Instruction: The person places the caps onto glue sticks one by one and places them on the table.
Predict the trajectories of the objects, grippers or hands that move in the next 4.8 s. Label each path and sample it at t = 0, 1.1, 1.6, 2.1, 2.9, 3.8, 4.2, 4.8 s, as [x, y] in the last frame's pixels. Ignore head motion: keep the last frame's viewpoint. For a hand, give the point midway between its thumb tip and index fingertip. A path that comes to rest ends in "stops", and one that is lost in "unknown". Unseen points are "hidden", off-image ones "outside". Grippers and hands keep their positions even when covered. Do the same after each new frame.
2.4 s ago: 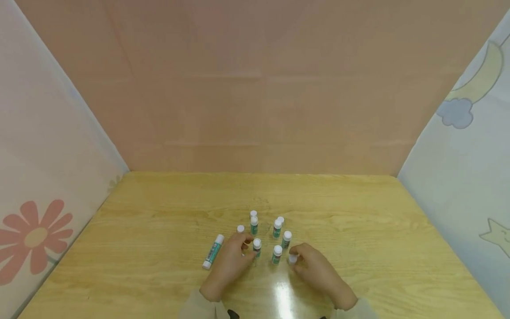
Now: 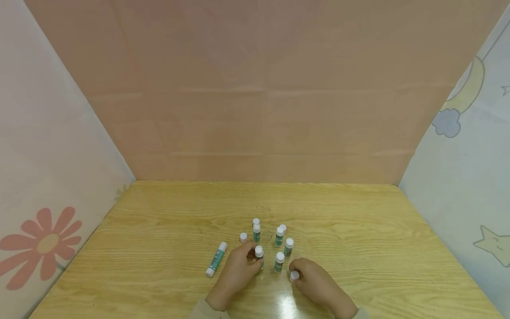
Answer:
green and white glue stick: [259, 256] [263, 263] [264, 264] [264, 265] [265, 267] stops
white glue stick cap: [294, 276] [298, 262] [295, 259] [294, 260] [290, 262] [286, 265] stops
left hand: [267, 260] [271, 270] [271, 270] [273, 271] [275, 273] [277, 275] stops
right hand: [293, 283] [301, 269] [300, 267] [299, 267] [294, 268] [290, 271] stops

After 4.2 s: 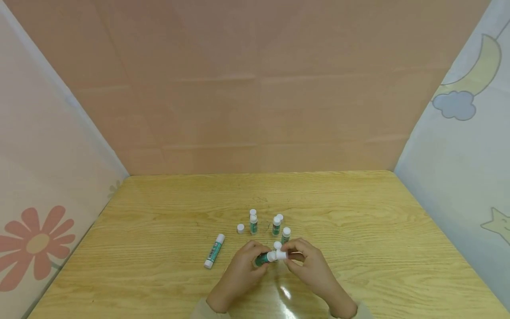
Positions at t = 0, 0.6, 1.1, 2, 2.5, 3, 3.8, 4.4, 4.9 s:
white glue stick cap: [281, 254] [280, 256] [278, 258] [276, 259] stops
right hand: [286, 261] [285, 261] [284, 264] [282, 266] stops

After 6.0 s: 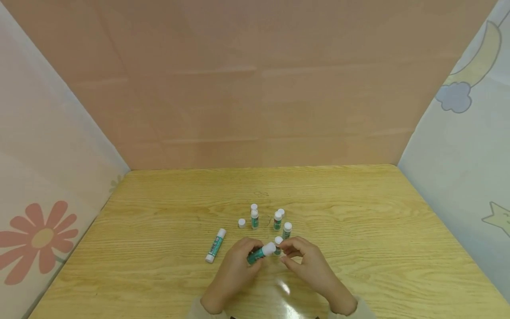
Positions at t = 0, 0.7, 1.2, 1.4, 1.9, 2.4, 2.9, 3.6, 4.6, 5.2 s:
green and white glue stick: [259, 254] [248, 251] [235, 248] [231, 247] [220, 244] [213, 244] [205, 243] [193, 247] stops
white glue stick cap: [269, 248] [258, 244] [243, 239] [239, 238] [226, 235] [220, 235] [210, 234] [197, 236] stops
left hand: [267, 258] [257, 254] [243, 252] [239, 250] [226, 246] [219, 247] [210, 247] [197, 249] stops
right hand: [284, 258] [289, 255] [294, 253] [295, 253] [298, 252] stops

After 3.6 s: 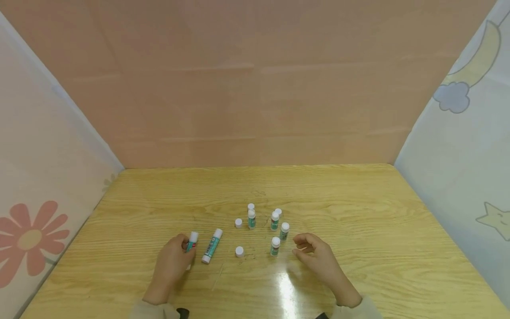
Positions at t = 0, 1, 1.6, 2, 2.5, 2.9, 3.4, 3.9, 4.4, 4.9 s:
left hand: [194, 250] [194, 249] [195, 246] [194, 247] [196, 246] [206, 246] [217, 249] [226, 250] [237, 252] [243, 255]

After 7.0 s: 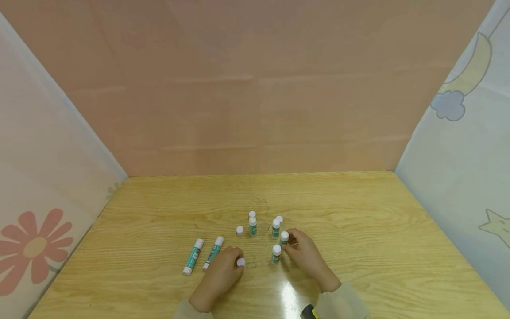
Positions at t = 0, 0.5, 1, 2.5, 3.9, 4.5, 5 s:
green and white glue stick: [284, 240] [285, 242] [289, 244] [291, 250] [284, 262] [283, 264] [282, 265]
white glue stick cap: [241, 262] [241, 263] [240, 265] [248, 261] [258, 257] [259, 256] [262, 258]
left hand: [247, 268] [248, 270] [247, 270] [254, 265] [260, 261] [261, 260] [264, 260]
right hand: [286, 246] [286, 248] [291, 249] [292, 257] [282, 267] stops

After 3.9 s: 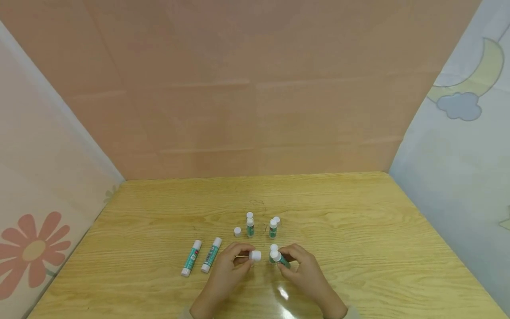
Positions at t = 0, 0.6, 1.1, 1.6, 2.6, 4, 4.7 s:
green and white glue stick: [281, 260] [281, 261] [279, 263] [280, 265] [281, 268] [279, 271] [281, 274]
white glue stick cap: [256, 255] [257, 254] [260, 256] [262, 258] [265, 262] [267, 268] [269, 271]
left hand: [258, 259] [259, 258] [262, 259] [264, 261] [268, 266] [270, 271] [272, 275]
right hand: [279, 265] [279, 267] [278, 267] [277, 270] [277, 273] [275, 276] [278, 280]

